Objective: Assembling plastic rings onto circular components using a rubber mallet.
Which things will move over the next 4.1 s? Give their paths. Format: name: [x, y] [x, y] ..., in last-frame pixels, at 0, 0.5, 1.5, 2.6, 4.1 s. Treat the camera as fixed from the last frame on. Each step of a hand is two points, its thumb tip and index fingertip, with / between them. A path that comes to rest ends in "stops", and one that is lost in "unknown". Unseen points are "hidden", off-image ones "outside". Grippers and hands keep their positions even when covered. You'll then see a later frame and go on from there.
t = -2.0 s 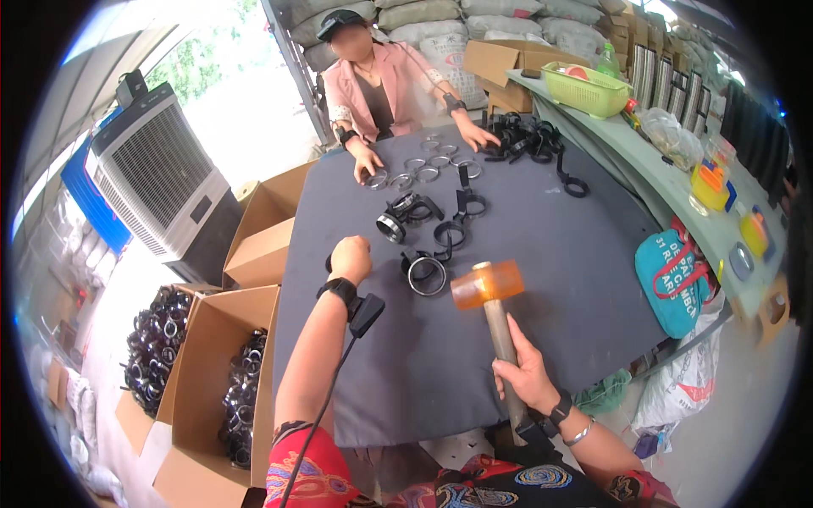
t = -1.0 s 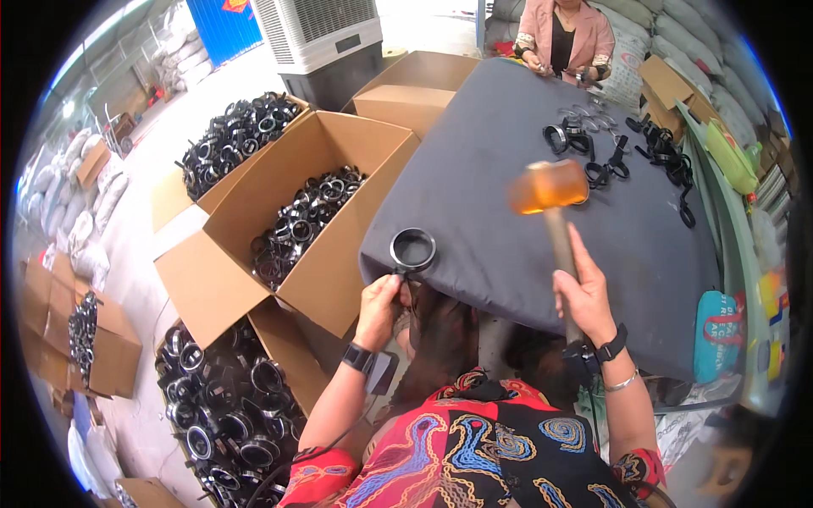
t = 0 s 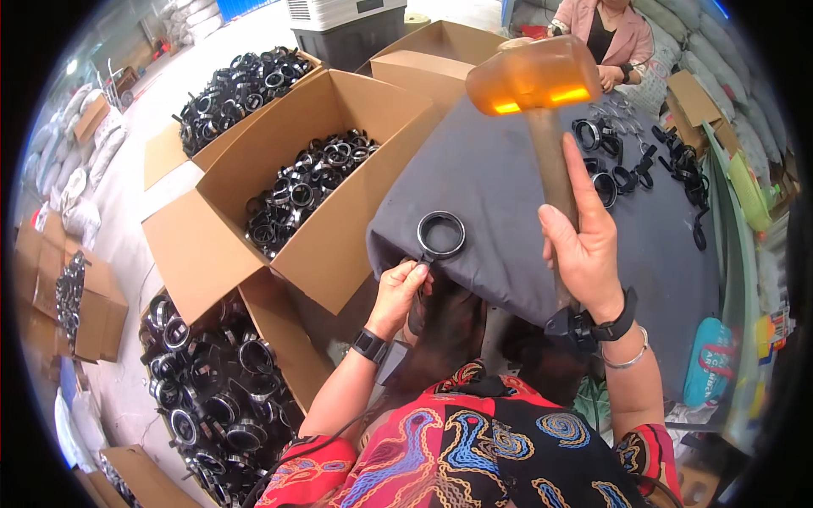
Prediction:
orange rubber mallet: [544, 117] [538, 201] [450, 216] [654, 266] [607, 233]
black ring holder with silver rim: [606, 189] [606, 189] [606, 189] [606, 189] [446, 241]
left hand: [425, 267]/[431, 282] [429, 263]/[434, 277] [427, 263]/[434, 276] [409, 109]/[410, 121] [418, 265]/[423, 277]
right hand: [544, 216]/[561, 146] [537, 268]/[557, 213] [481, 290]/[471, 235] [629, 300]/[648, 275] [595, 294]/[613, 250]

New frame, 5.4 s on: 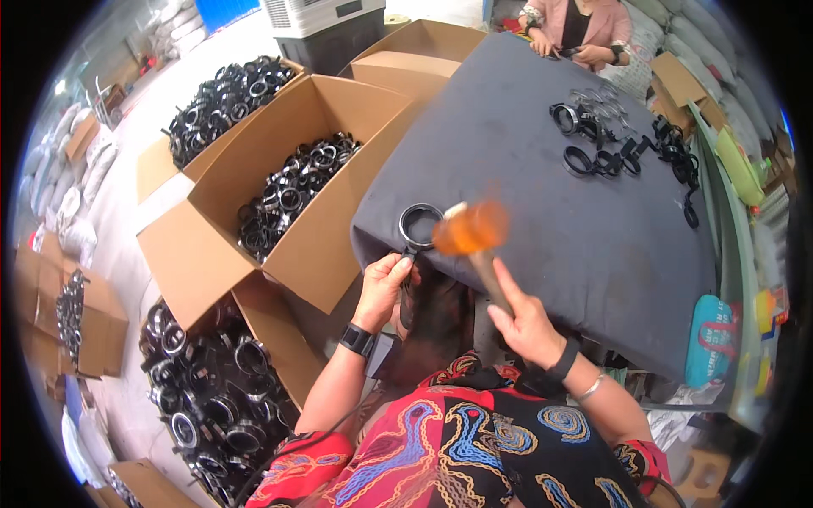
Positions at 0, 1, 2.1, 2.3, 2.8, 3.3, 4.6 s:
orange rubber mallet: [480, 251] [478, 139] [638, 245] [636, 248] [637, 246] [605, 225] [511, 184]
black ring holder with silver rim: [578, 160] [578, 160] [584, 169] [566, 157] [515, 153] [419, 220] [415, 227]
left hand: [409, 261]/[414, 273] [413, 259]/[418, 270] [589, 165]/[588, 144] [615, 171]/[610, 153] [506, 156]/[511, 154] [389, 249]/[394, 268] [402, 260]/[408, 271]
right hand: [501, 306]/[509, 254] [484, 223]/[492, 165] [612, 284]/[636, 260] [609, 289]/[634, 263] [610, 284]/[636, 259] [593, 272]/[613, 235] [522, 248]/[534, 194]

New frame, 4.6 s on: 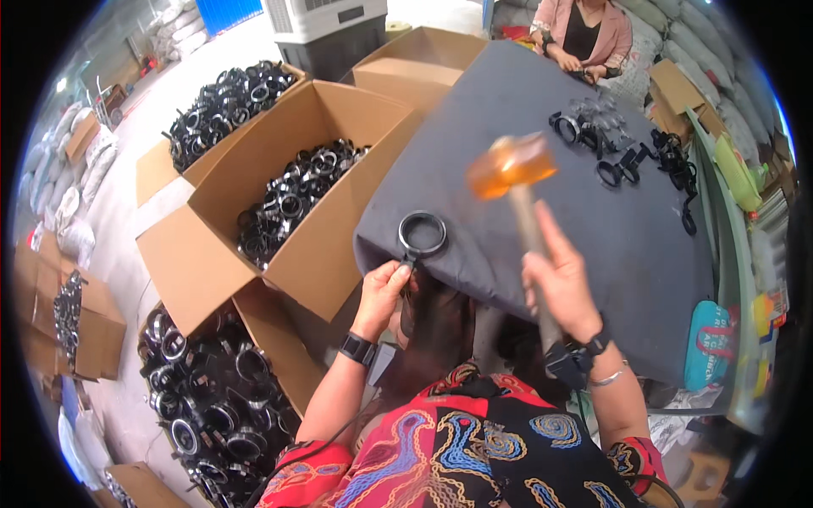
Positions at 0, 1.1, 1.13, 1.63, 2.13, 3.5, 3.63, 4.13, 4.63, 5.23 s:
orange rubber mallet: [521, 193] [438, 128] [447, 114] [470, 211] [616, 226] [629, 264] stops
black ring holder with silver rim: [422, 234] [424, 231] [423, 230] [423, 232] [340, 181] hidden hidden hidden hidden hidden
black ring holder with silver rim: hidden hidden hidden hidden hidden [581, 104] [581, 104] [563, 104] [541, 140] [524, 132]
black plastic ring holder: hidden hidden hidden hidden hidden hidden hidden hidden [556, 123] [532, 142]
left hand: [408, 266]/[414, 278] [409, 264]/[415, 277] [408, 264]/[414, 278] [412, 266]/[416, 275] [330, 166]/[343, 176] [448, 225]/[444, 207] [450, 227]/[446, 209] [447, 238]/[447, 215] stops
right hand: [530, 257]/[542, 204] [459, 230]/[455, 156] [461, 225]/[461, 145] [497, 248]/[507, 199] [613, 268]/[635, 238] [634, 277]/[643, 277] [642, 227]/[651, 214] [557, 95]/[560, 96] [544, 137]/[549, 137] [609, 148]/[616, 153]

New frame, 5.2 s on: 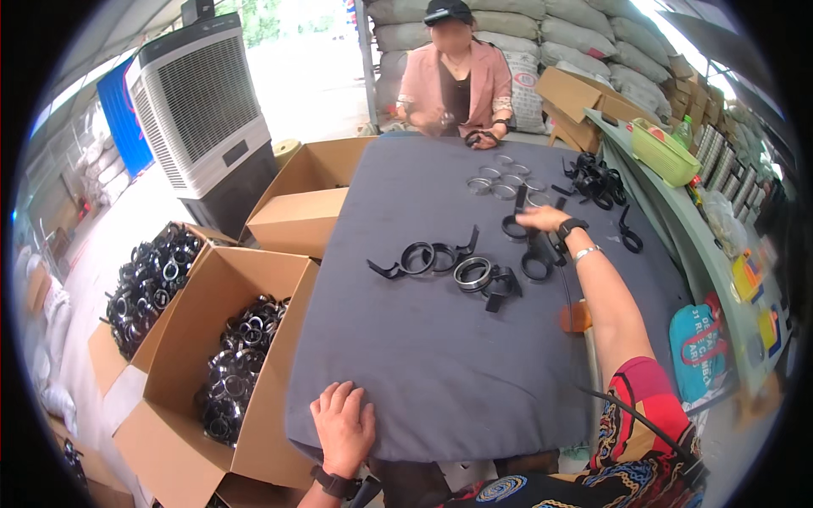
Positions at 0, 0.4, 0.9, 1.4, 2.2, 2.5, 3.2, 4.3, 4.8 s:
orange rubber mallet: [577, 319] [577, 319] [577, 319] [577, 319] [581, 315] [589, 315] [387, 366] [417, 379] [388, 412]
black ring holder with silver rim: [417, 258] [417, 258] [399, 263] [396, 328] [344, 423] [343, 421] [350, 413] [345, 412] [339, 417]
black plastic ring holder: [516, 227] [469, 258] [466, 275] stops
black plastic ring holder: [554, 240] [516, 277] [503, 293] stops
black plastic ring holder: [536, 265] [525, 303] hidden hidden [523, 334] stops
left hand: [367, 408]/[360, 392] [367, 405]/[361, 390] [368, 401]/[360, 390] [360, 393]/[320, 360] [331, 459]/[345, 470] [335, 454]/[351, 462] [349, 447]/[362, 455] [345, 447]/[358, 451] [342, 448]/[358, 457]
right hand: [514, 219]/[525, 214] [469, 285]/[475, 267] [410, 276]/[406, 272] [401, 333]/[402, 315] [579, 365]/[596, 348] [593, 347]/[594, 349] [419, 444]/[382, 402] [425, 445]/[417, 394] [420, 479]/[384, 461]

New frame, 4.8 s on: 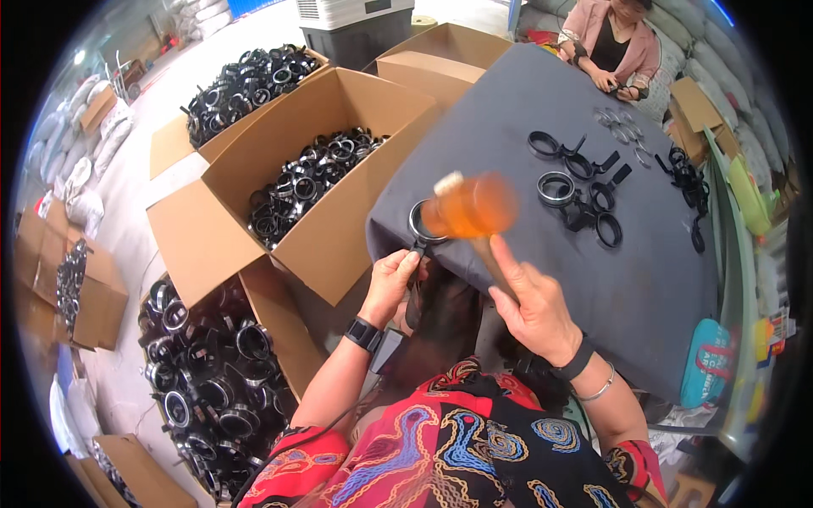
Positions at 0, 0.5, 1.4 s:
orange rubber mallet: [479, 232] [425, 154] [500, 216]
right hand: [494, 294]/[496, 238] [458, 213]/[446, 147] [506, 261]/[511, 214]

